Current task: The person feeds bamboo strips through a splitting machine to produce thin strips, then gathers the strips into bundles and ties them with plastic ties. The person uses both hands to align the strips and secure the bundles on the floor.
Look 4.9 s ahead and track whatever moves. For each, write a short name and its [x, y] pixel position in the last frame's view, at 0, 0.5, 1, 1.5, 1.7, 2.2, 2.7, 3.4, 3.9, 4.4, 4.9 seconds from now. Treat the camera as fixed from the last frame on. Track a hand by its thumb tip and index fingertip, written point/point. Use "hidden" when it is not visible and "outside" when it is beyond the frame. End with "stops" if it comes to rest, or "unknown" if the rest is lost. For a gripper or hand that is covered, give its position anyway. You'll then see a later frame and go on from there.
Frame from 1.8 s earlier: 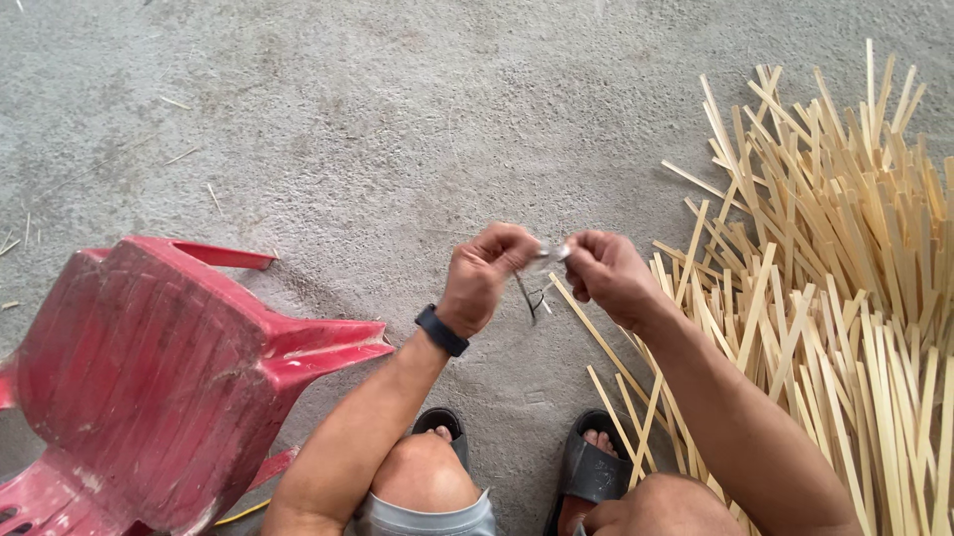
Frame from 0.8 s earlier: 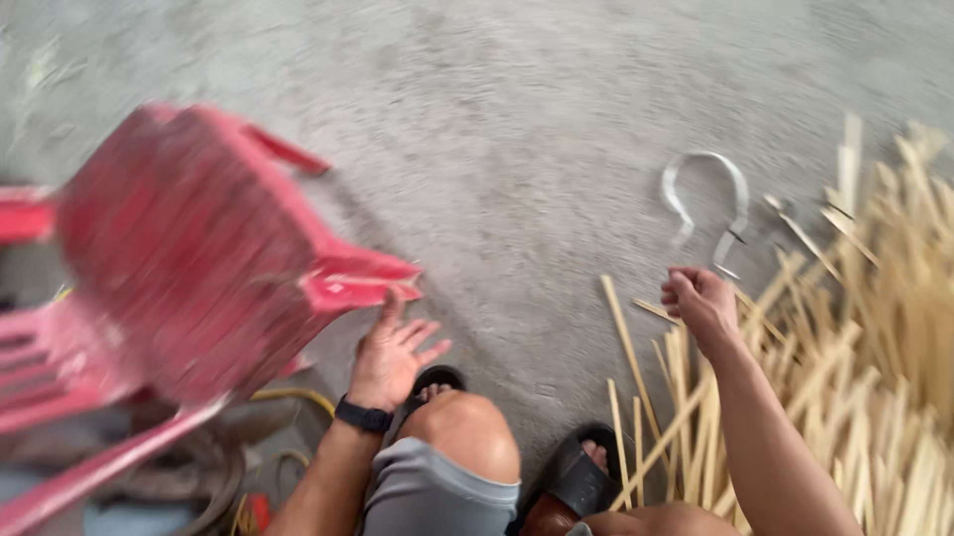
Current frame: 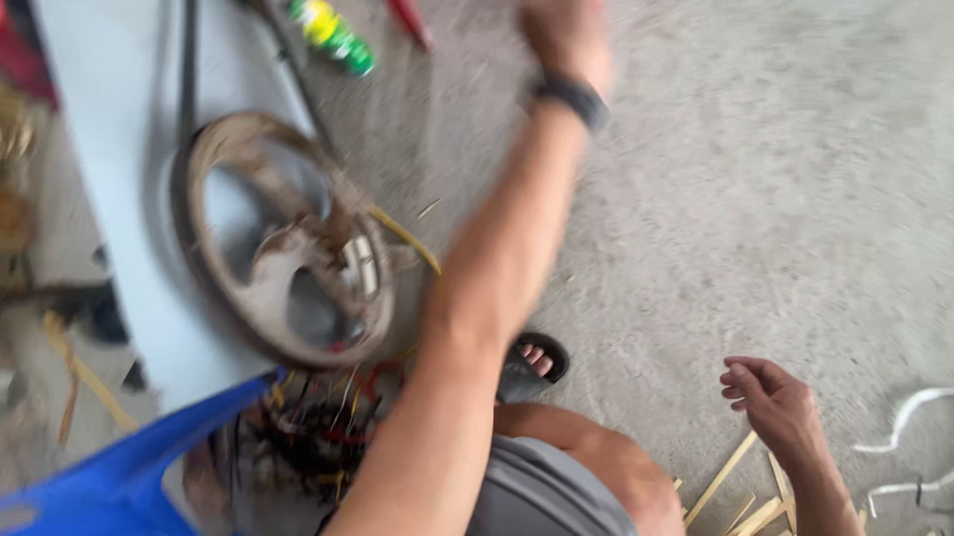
tangle of plastic ties: [313, 424] [302, 426] [329, 418] [533, 340] [680, 354] [841, 380] outside [895, 403] stops
red plastic tie: hidden [373, 386] [389, 389] [409, 318] [439, 327] [522, 358] [850, 449] [913, 418] [869, 386] stops
thin black plastic tie: hidden hidden hidden hidden [543, 316] [667, 375] [820, 447] [823, 492] hidden hidden hidden
right hand: [727, 359]/[718, 352] [680, 307]/[680, 307] [708, 346]/[707, 346] [658, 416]/[700, 334] [665, 409]/[689, 339] outside outside outside outside outside outside

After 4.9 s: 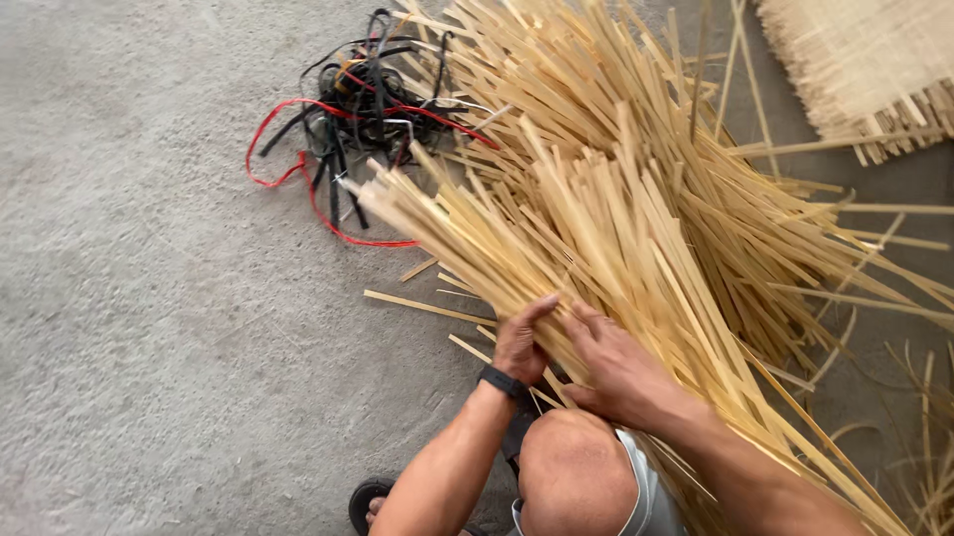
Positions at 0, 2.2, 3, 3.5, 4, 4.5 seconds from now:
bundle of bamboo strips: [544, 313] [57, 352] hidden hidden [168, 279] [99, 251]
left hand: [555, 298]/[559, 295] outside [130, 386]/[112, 372] unknown
right hand: [573, 372]/[582, 300] [35, 339]/[37, 330] unknown

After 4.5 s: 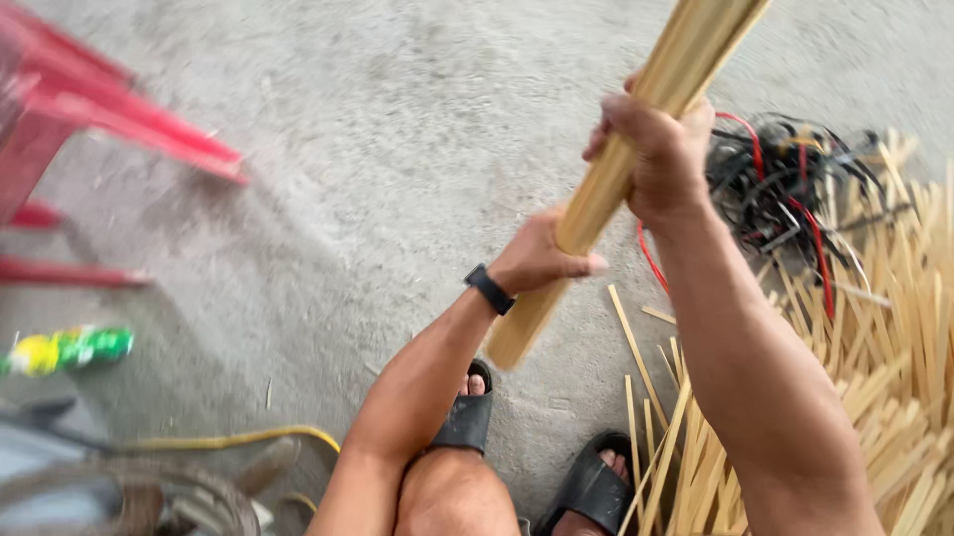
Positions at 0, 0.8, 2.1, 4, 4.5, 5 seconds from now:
bundle of bamboo strips: [626, 156] [530, 126] [493, 150] [567, 205] [559, 199] [542, 196]
red plastic tie: [650, 253] [650, 253] [610, 232] [624, 221] stops
long black plastic tie: hidden hidden hidden outside [901, 374] [861, 399]
left hand: [602, 265]/[593, 223] [593, 198]/[573, 155] [498, 275]/[490, 269] [516, 333]/[527, 289] [509, 327]/[520, 303] [501, 321]/[505, 302]
right hand: [606, 92]/[629, 75] [508, 157]/[525, 144] [569, 259]/[573, 263] outside unknown

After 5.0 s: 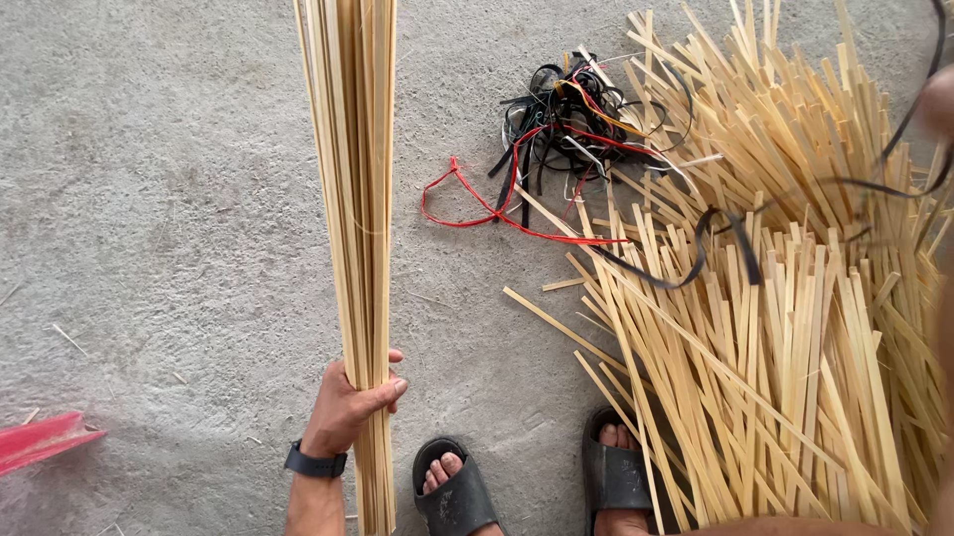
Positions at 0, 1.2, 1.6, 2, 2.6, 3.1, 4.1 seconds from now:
bundle of bamboo strips: [361, 246] [362, 292] [470, 297] [481, 348] [456, 275] [401, 299] [411, 316]
white plastic tie: hidden [456, 368] [391, 314] [440, 358] [418, 357] [404, 361] [407, 368]
long black plastic tie: [738, 231] [711, 223] stops
left hand: [401, 383]/[397, 361] [404, 385]/[413, 358] [426, 371]/[413, 356] [423, 370]/[423, 363] [444, 365]/[430, 351] [417, 369]/[422, 341] [415, 348]/[392, 341]
right hand: [855, 80]/[859, 89] [537, 393]/[544, 400] [411, 362]/[425, 354] [419, 339]/[433, 342] [433, 389]/[434, 363] [424, 364]/[450, 383] [412, 366]/[439, 366]

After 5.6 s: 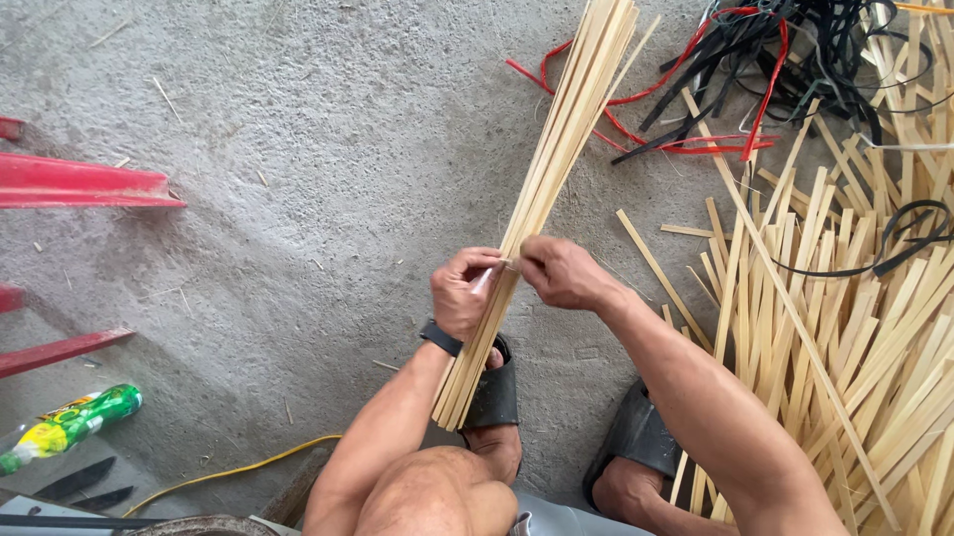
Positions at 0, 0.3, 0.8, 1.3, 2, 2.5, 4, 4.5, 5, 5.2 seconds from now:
bundle of bamboo strips: [534, 208] [522, 204] [517, 217] [530, 215] [524, 214] [525, 210] [417, 28] outside [504, 191] outside
white plastic tie: [496, 270] [486, 261] [493, 271] [508, 265] [506, 277] [499, 276] hidden hidden [490, 242] [404, 279]
left hand: [503, 253]/[499, 248] [472, 236]/[474, 232] [461, 215]/[474, 216] [516, 258]/[523, 245] [512, 267]/[513, 255] [501, 258]/[513, 244] [549, 144]/[525, 90] [503, 84]/[447, 5] outside unknown
right hand: [514, 258]/[527, 267] [507, 259]/[516, 273] [487, 254]/[504, 270] [499, 253]/[503, 269] [512, 274]/[511, 270] [497, 264]/[497, 265] [238, 128]/outside [161, 57]/outside unknown

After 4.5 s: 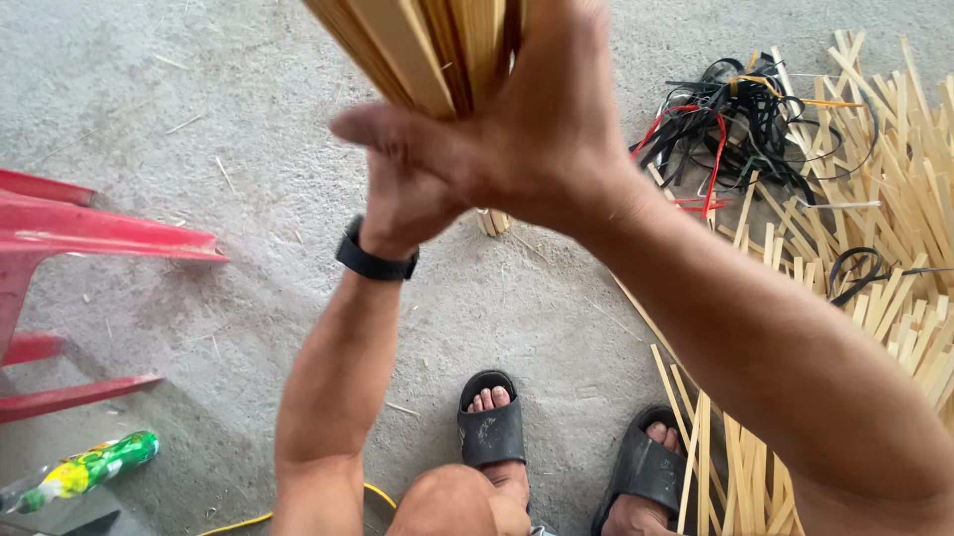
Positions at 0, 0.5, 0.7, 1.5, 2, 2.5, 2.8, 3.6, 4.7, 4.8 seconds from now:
bundle of bamboo strips: [455, 97] [526, 201] [646, 107] [432, 300] [432, 304] [422, 296] [419, 296] [412, 304] [399, 276] [407, 299]
white plastic tie: hidden [518, 228] [455, 275] [360, 344] [372, 332] [354, 331] [351, 332] [343, 341] [339, 319] [336, 331]
wide black strap: hidden hidden hidden [782, 208] [555, 247] [562, 263] [540, 235] [554, 269] [519, 241] [529, 262]
left hand: [513, 161]/[477, 114] [601, 77]/outside [717, 161]/[692, 43] [530, 255]/[523, 241] [558, 247]/[533, 185] [525, 252]/[527, 207] [525, 246]/[521, 195] [527, 256]/[518, 246] [515, 229]/[497, 214] [526, 261]/[512, 241]
right hand: [366, 142]/[420, 5] [400, 25]/outside unknown

